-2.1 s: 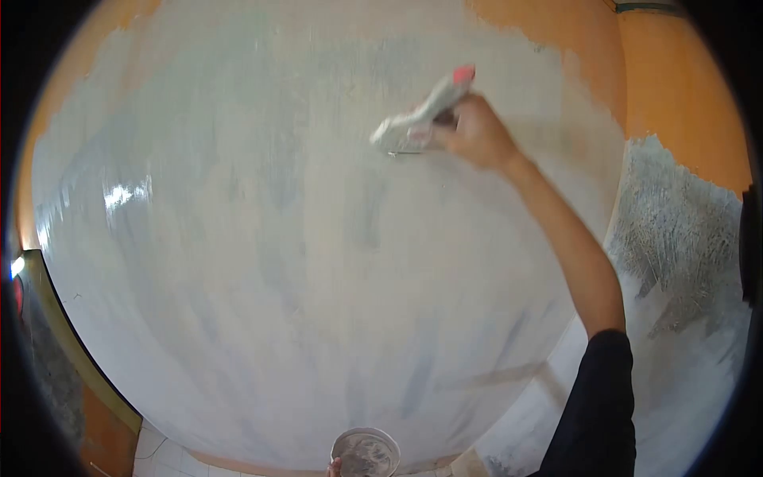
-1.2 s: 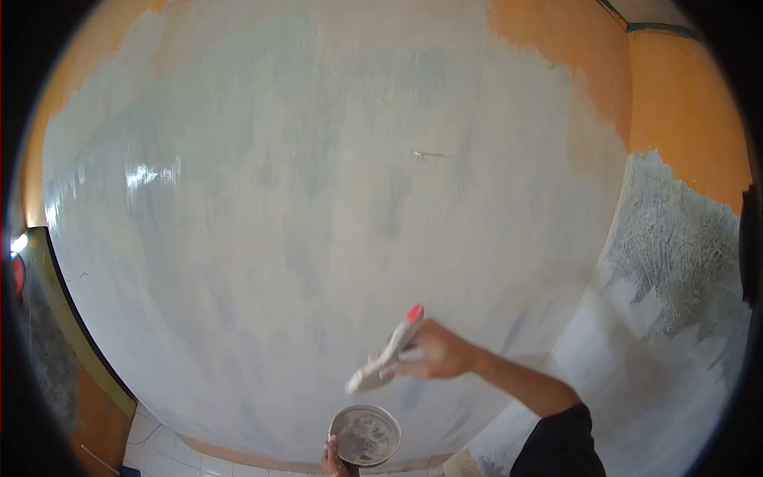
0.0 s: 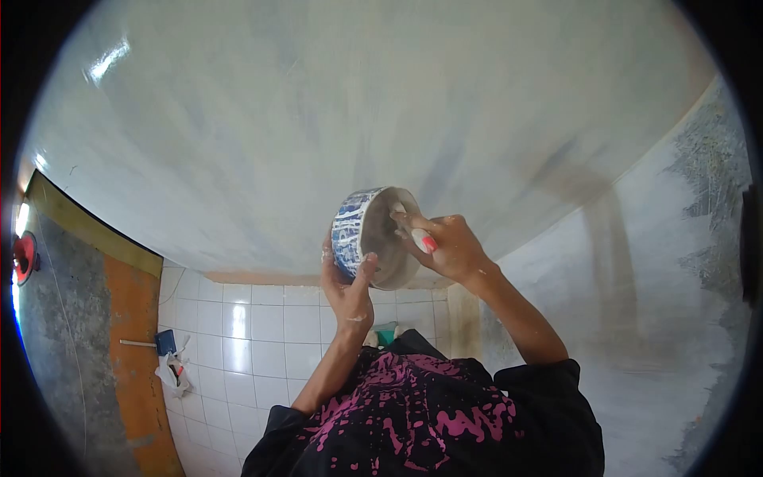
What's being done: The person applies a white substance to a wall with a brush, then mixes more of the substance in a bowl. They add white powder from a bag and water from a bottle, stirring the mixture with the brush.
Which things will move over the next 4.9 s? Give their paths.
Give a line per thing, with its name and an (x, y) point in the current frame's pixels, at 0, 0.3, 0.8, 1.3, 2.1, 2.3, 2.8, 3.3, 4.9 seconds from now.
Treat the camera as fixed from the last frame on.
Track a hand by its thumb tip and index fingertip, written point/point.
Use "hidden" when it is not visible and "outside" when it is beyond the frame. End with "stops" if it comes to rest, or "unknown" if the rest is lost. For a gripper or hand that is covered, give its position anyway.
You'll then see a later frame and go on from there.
paintbrush with red-tipped handle: (412, 229) (429, 226) (425, 231) (435, 208) hidden hidden hidden hidden hidden
paint-streaked blue and white bowl: (374, 237) (372, 229) (369, 219) (354, 214) (348, 219) (342, 213) (316, 223) (323, 234) (317, 234)
left hand: (371, 255)/(341, 226) (380, 256)/(334, 218) (384, 255)/(330, 214) (337, 238)/(311, 219) (339, 232)/(328, 217) (333, 225)/(323, 214) (304, 234)/(301, 225) (306, 242)/(300, 232) (311, 252)/(302, 241)
right hand: (406, 236)/(398, 222) (403, 231)/(406, 231) (403, 225)/(396, 233) (454, 202)/(441, 208) unknown

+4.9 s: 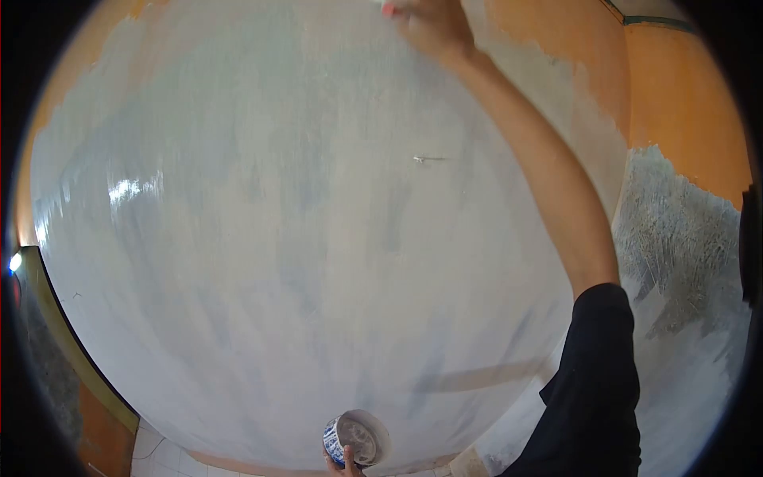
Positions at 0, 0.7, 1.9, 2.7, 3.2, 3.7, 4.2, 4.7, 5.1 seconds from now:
paintbrush with red-tipped handle: (386, 7) hidden (335, 149) (423, 459) (449, 474) (468, 471) (462, 470) (453, 471) (462, 467)
paint-streaked blue and white bowl: (355, 439) hidden (324, 447) (406, 465) (429, 475) (446, 476) outside outside (437, 476)

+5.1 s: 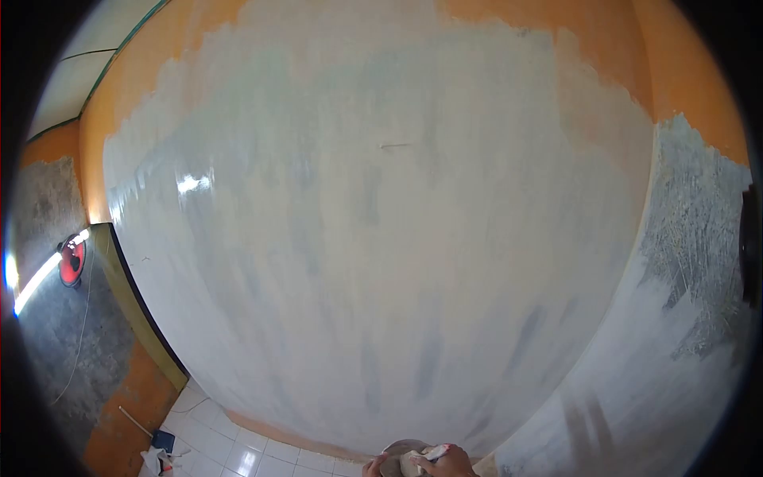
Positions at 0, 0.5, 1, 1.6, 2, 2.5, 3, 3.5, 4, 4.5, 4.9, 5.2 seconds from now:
paintbrush with red-tipped handle: (423, 457) (436, 453) (483, 430) (488, 425) (453, 435) (467, 423) (472, 439) (468, 449) (463, 444) (533, 378) (611, 136) (576, 183)
paint-streaked blue and white bowl: (403, 460) (424, 461) (439, 436) (453, 425) (451, 423) (454, 418) (453, 425) (454, 425) (450, 423) (400, 423) (384, 424) (376, 425)
left hand: (383, 448)/(392, 444) (409, 432)/(417, 430) (416, 429)/(422, 424) (434, 419)/(436, 410) (430, 416)/(433, 405) (435, 418)/(433, 402) (440, 425)/(437, 405) (446, 426)/(440, 405) (447, 425)/(436, 405) (375, 416)/(377, 406) unknown
right hand: (417, 458)/(425, 457) (426, 458)/(433, 451) (475, 429)/(479, 428) (479, 428)/(484, 418) (451, 438)/(450, 422) (456, 422)/(459, 410) (470, 447)/(462, 437) (469, 453)/(456, 445) (447, 449)/(447, 441) (531, 380)/(536, 367) (600, 144)/(596, 122) (577, 184)/(565, 166)

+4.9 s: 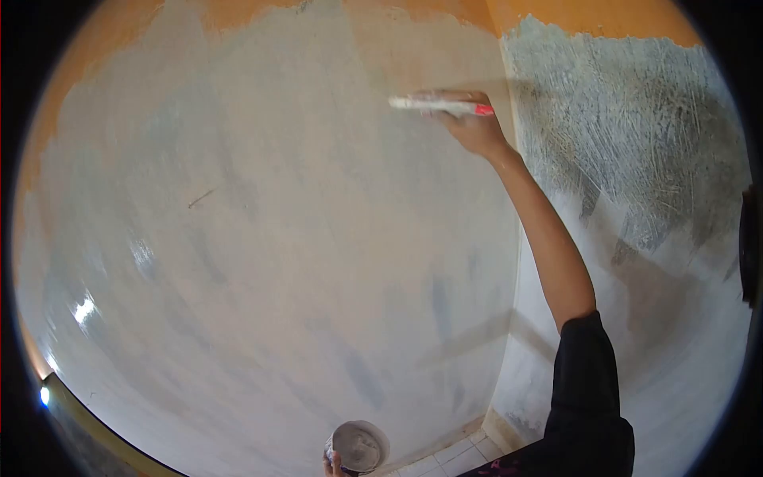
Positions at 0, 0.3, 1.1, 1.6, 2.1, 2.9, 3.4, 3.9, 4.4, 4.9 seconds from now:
paintbrush with red-tipped handle: (439, 106) (415, 170) (401, 104) (424, 213) (464, 457) outside outside outside outside outside
paint-streaked blue and white bowl: (365, 445) (360, 448) (374, 457) (359, 463) (390, 455) outside outside outside outside outside
right hand: (428, 120)/(417, 100) (417, 170)/(397, 159) (405, 116)/(408, 97) (425, 221)/(424, 197) (465, 461)/(463, 459) (411, 472)/(415, 471) outside outside outside outside

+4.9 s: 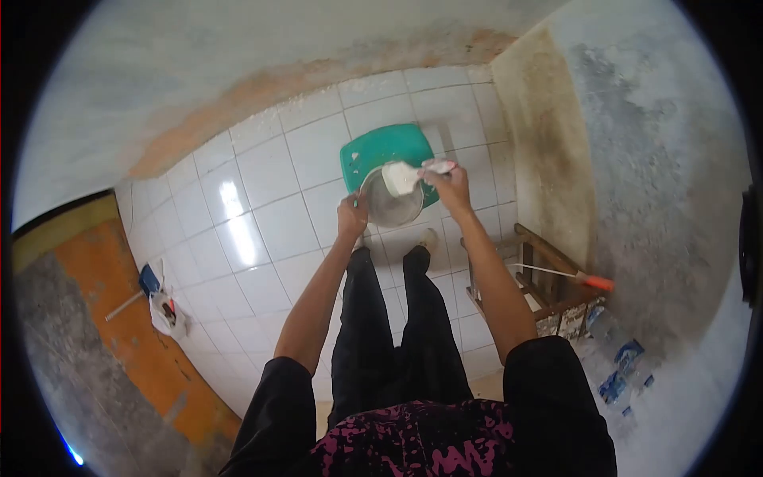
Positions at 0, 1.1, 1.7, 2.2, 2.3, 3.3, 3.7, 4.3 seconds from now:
paintbrush with red-tipped handle: (416, 174) (404, 162) (402, 155) stops
paint-streaked blue and white bowl: (391, 196) (389, 175) stops
left hand: (363, 191)/(359, 193) (364, 185)/(358, 183) (365, 189)/(359, 185) (362, 191)/(354, 188) (359, 196)/(351, 193) (509, 295)/(504, 291) (570, 352)/(573, 346) (563, 339)/(564, 334)
right hand: (421, 176)/(423, 169) (419, 161)/(422, 154) (420, 162)/(424, 154) (428, 165)/(439, 152) (434, 172)/(445, 159) (565, 357)/(562, 353) (558, 372)/(567, 369) (551, 376)/(555, 375)

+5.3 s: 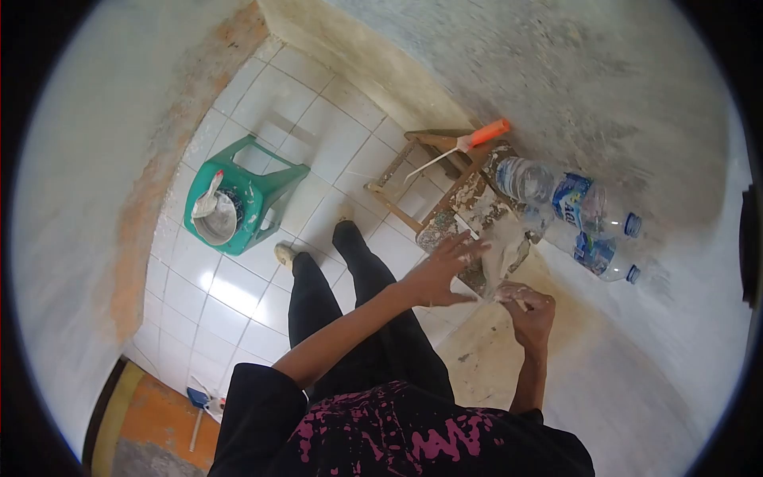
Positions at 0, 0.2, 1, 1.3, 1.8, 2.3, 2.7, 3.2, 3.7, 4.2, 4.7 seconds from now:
clear plastic bag of white substance: (503, 253) (448, 286) (232, 284) (226, 275) (230, 267) (238, 267) (233, 264) (236, 265) (237, 266) (239, 269) (237, 273)
left hand: (475, 289)/(484, 249) (452, 308)/(462, 259) (228, 262)/(237, 267) (219, 254)/(230, 255) (226, 250)/(238, 249) (239, 250)/(245, 251) (230, 246)/(237, 239) (233, 249)/(239, 242) (242, 258)/(244, 246) (239, 253)/(247, 249) (246, 265)/(248, 254)
right hand: (505, 297)/(502, 292) (472, 312)/(466, 305) (212, 238)/(218, 237) (209, 235)/(215, 233) (211, 233)/(218, 230) (211, 234)/(214, 230) (206, 226)/(212, 224) (212, 228)/(220, 225) (212, 231)/(219, 238) (213, 233)/(219, 242) (212, 237)/(217, 247)

